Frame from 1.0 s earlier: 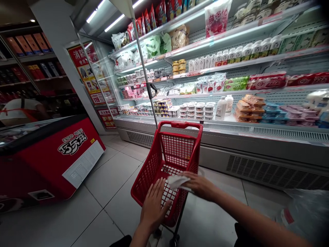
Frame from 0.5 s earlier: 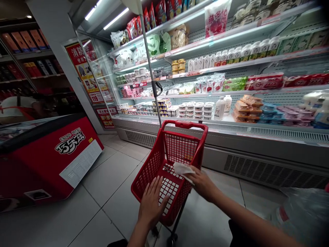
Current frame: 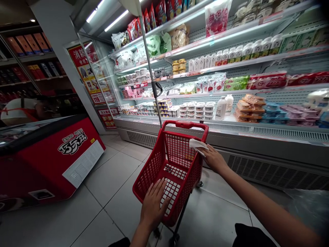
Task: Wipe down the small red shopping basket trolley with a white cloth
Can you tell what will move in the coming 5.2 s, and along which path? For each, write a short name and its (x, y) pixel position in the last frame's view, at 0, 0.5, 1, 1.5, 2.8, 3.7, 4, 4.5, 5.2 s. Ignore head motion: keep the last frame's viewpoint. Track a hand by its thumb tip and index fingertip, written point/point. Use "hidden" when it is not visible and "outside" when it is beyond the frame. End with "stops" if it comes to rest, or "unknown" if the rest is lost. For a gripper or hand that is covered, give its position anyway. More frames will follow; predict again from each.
small red shopping trolley: (173, 168) (173, 168) (173, 166) (172, 167) (177, 158) (182, 155) (184, 157) (184, 157) (182, 159)
white cloth: (198, 145) (180, 179) (180, 178) (188, 159) (187, 180) (203, 177) (217, 176) (195, 165) (169, 158)
left hand: (168, 198)/(167, 180) (167, 195)/(166, 178) (170, 193)/(165, 175) (172, 190)/(166, 174) (177, 186)/(173, 169) (196, 188)/(193, 168) (183, 174)/(181, 159) (186, 177)/(184, 161) (161, 170)/(163, 153)
right hand: (203, 156)/(195, 149) (192, 184)/(179, 179) (189, 190)/(176, 181) (202, 168)/(188, 162) (196, 200)/(184, 185) (204, 197)/(201, 182) (220, 196)/(216, 181) (198, 182)/(194, 168) (170, 171)/(166, 159)

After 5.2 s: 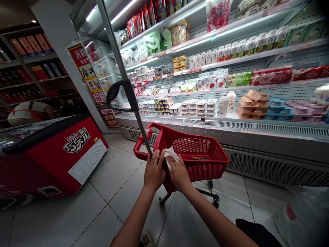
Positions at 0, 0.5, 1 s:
white cloth: (170, 156) (193, 159) (167, 156)
right hand: (171, 168)/(167, 156) (192, 168)/(187, 157) (169, 170)/(164, 156)

